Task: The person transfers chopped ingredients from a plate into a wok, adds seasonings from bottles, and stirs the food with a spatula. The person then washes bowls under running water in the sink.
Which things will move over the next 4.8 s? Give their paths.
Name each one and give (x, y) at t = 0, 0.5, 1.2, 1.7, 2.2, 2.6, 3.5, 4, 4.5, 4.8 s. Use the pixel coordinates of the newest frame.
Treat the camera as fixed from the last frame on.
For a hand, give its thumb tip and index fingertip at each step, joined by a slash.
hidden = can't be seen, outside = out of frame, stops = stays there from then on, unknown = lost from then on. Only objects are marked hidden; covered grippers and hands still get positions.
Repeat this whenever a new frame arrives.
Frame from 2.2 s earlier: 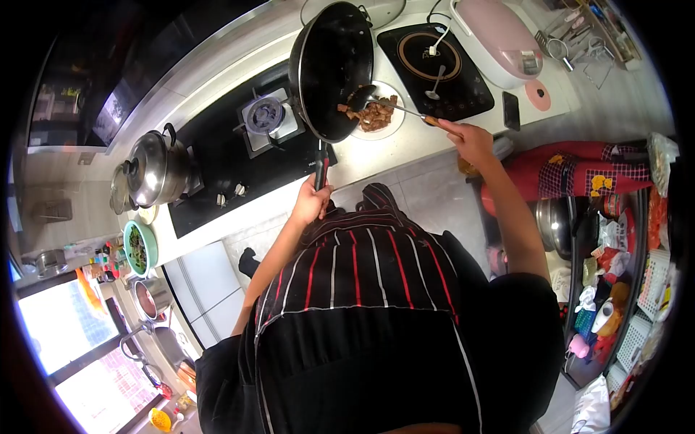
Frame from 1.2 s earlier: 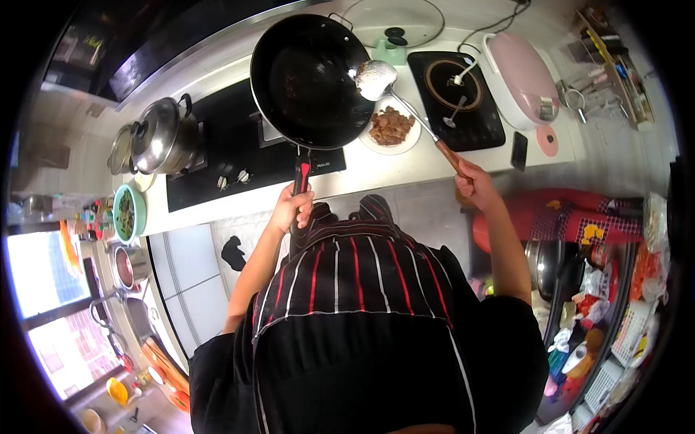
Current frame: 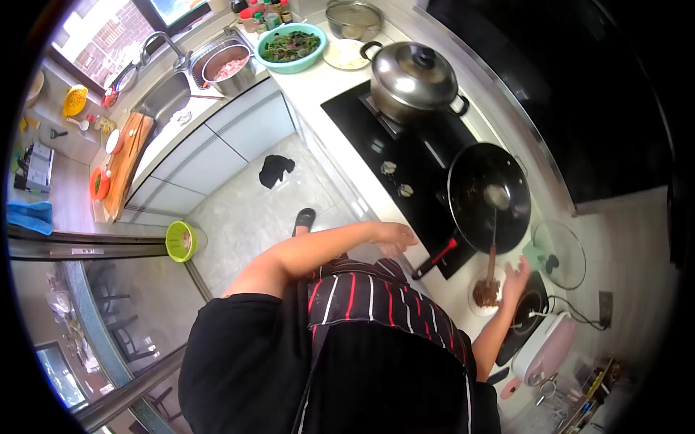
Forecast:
glass soup pot lid: (354, 15) (354, 15) (355, 17) (349, 1) (304, 23) (307, 29) (339, 16) (419, 33) (474, 119) (459, 99)
steel soup ladle: hidden hidden hidden (358, 20) (360, 15) (358, 10) outside outside (512, 183) (480, 201)
left hand: (416, 241)/(411, 246) (283, 73)/(295, 68) (354, 4)/(355, 2) outside (300, 1)/(307, 8) (301, 10)/(308, 14) (329, 2)/(335, 2) (406, 14)/(414, 15) (474, 99)/(481, 102) (458, 93)/(463, 89)
right hand: (509, 266)/(522, 258) (396, 83)/(403, 75) (335, 27)/(344, 23) (359, 19)/(362, 23) (372, 16)/(370, 18) (366, 9)/(364, 12) outside outside (527, 197)/(521, 198) (477, 211)/(477, 211)

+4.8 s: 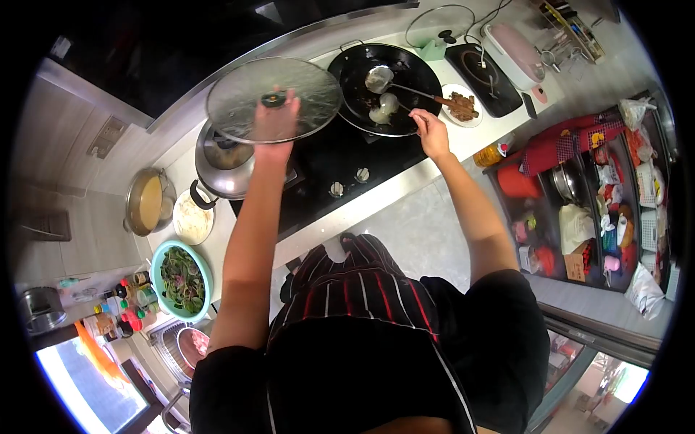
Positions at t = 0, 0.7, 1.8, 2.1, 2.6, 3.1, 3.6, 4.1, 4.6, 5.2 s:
metal spatula with wooden handle: (415, 92) (415, 92) hidden hidden hidden hidden hidden (416, 92) (417, 93) (420, 107)
glass soup pot lid: (274, 100) (124, 225) (147, 201) stops
steel soup ladle: (404, 109) (312, 44) hidden hidden hidden hidden hidden hidden hidden hidden
peeled garlic cloves: hidden hidden hidden hidden outside outside outside (302, 354) (383, 105) (383, 107)
left hand: (274, 102)/(271, 96) (109, 237)/(110, 229) (135, 206)/(129, 200) (189, 339)/(178, 333) outside outside outside (230, 398)/(222, 391) (383, 110)/(379, 105) (352, 77)/(344, 59)
right hand: (415, 115)/(413, 114) (359, 52)/(356, 53) (170, 231)/(172, 218) (226, 284)/(221, 278) (244, 381)/(239, 377) (271, 401)/(267, 395) (310, 366)/(302, 358) (455, 129)/(451, 114) (457, 103)/(456, 105) (467, 126)/(458, 112)

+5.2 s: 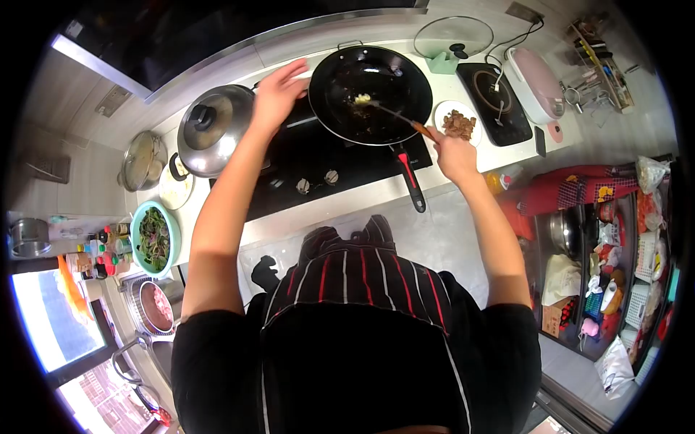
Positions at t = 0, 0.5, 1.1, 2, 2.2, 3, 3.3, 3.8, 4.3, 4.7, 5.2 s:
metal spatula with wooden handle: (402, 118) (406, 120) (385, 115) (372, 128) (380, 145) (389, 127) (395, 116) (391, 122) (391, 129) (374, 120) (390, 112)
white plate: (176, 186) (176, 186) (176, 186) (177, 184) (179, 189) (215, 228) (231, 225) (236, 222) (248, 226) (275, 209) (285, 187)
chopped white vegetable pieces: (175, 188) (175, 188) (175, 188) (177, 184) (179, 189) (217, 227) (233, 224) (238, 221) (252, 223) (279, 207) (294, 187)
left hand: (305, 80)/(304, 60) (164, 261)/(156, 249) (178, 257)/(176, 246) (185, 199)/(186, 193) (188, 205)/(186, 198) (221, 252)/(215, 243) (237, 249)/(228, 238) (242, 246)/(232, 234) (249, 253)/(240, 238) (265, 238)/(260, 217) (268, 218)/(263, 195)
right hand: (439, 146)/(432, 130) (448, 146)/(437, 128) (426, 139)/(412, 124) (412, 161)/(408, 142) (421, 173)/(413, 152) (421, 149)/(419, 136) (423, 145)/(423, 130) (416, 150)/(414, 134) (421, 157)/(418, 141) (398, 147)/(399, 133) (410, 138)/(411, 125)

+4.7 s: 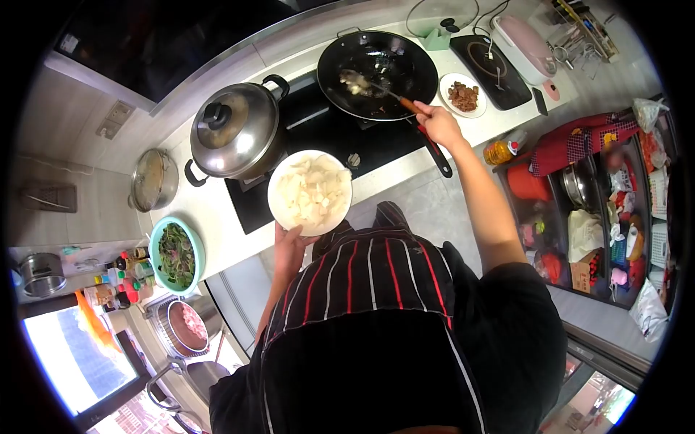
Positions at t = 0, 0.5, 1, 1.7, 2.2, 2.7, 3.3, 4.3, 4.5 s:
metal spatula with wooden handle: (391, 94) (402, 85) (420, 76) (459, 116) (414, 82) (451, 92) (422, 65) (410, 73) (410, 73)
white plate: (309, 193) (318, 166) (327, 122) (347, 48) (327, 44) (321, 58) (322, 56) (376, 42) (393, 35)
chopped white vegetable pieces: (311, 192) (325, 167) (337, 124) (389, 82) (384, 71) (387, 71) (374, 75) (383, 77) (383, 77)
left hand: (301, 228)/(291, 207) (303, 203)/(294, 182) (311, 150)/(297, 131) (332, 45)/(328, 27) (307, 55)/(291, 45) (300, 70)/(286, 59) (298, 68)/(282, 58) (331, 44)/(323, 52) (349, 38)/(343, 42)
right hand: (419, 116)/(416, 104) (427, 107)/(426, 95) (446, 108)/(447, 96) (496, 144)/(490, 128) (446, 106)/(442, 94) (492, 104)/(481, 92) (456, 76)/(448, 75) (431, 61)/(424, 54) (370, 34)/(365, 29)

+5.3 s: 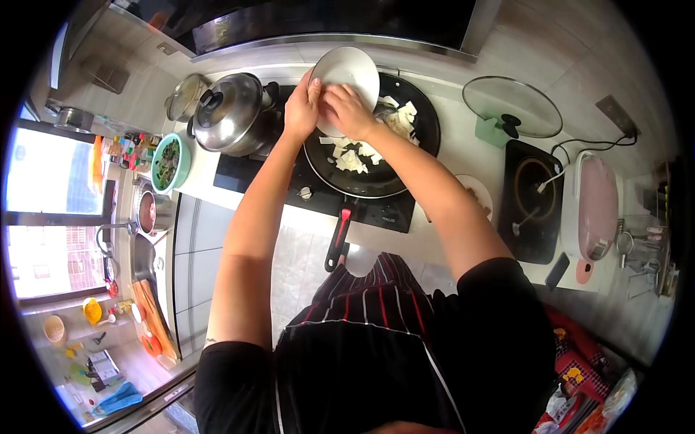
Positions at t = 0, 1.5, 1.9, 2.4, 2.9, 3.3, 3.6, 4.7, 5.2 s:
metal spatula with wooden handle: (402, 152) (402, 152) (402, 152) (417, 130) (390, 158) (406, 176) (439, 128) (393, 157) (394, 138)
white plate: (345, 87) (547, 248) (545, 245) (482, 275) stops
chopped white vegetable pieces: (371, 139) (371, 139) (371, 139) (371, 139) (345, 153) (340, 154) (358, 136) (348, 142) (349, 144)
left hand: (316, 79)/(311, 69) (341, 238)/(327, 222) (347, 245)/(341, 246) (316, 238)/(310, 227) (306, 234)/(302, 216) (304, 237)/(301, 218) (304, 236)/(302, 224) (305, 237)/(302, 226) (312, 244)/(308, 234)
right hand: (329, 109)/(328, 104) (544, 262)/(532, 262) (548, 254)/(553, 259) (442, 180)/(438, 158) (419, 201)/(404, 179) (422, 211)/(409, 192) (457, 168)/(456, 153) (405, 195)/(405, 180) (417, 191)/(415, 172)

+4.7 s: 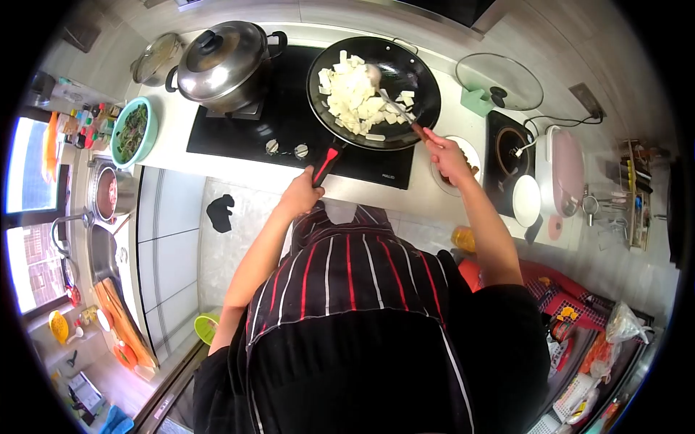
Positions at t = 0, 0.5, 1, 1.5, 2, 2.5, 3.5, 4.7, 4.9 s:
metal spatula with wooden handle: (402, 113) (409, 94) (413, 121) (434, 105) (442, 81) (404, 112) (455, 123) (407, 111) (402, 130)
chopped white vegetable pieces: (358, 95) (364, 96) (373, 104) (368, 96) (364, 92) (355, 103) (374, 105) (352, 105) (353, 106)
right hand: (428, 143)/(424, 131) (444, 138)/(439, 122) (464, 151)/(443, 131) (485, 129)/(464, 115) (481, 110)/(478, 96) (458, 147)/(450, 129) (508, 153)/(493, 137) (456, 142)/(451, 127) (454, 160)/(448, 145)

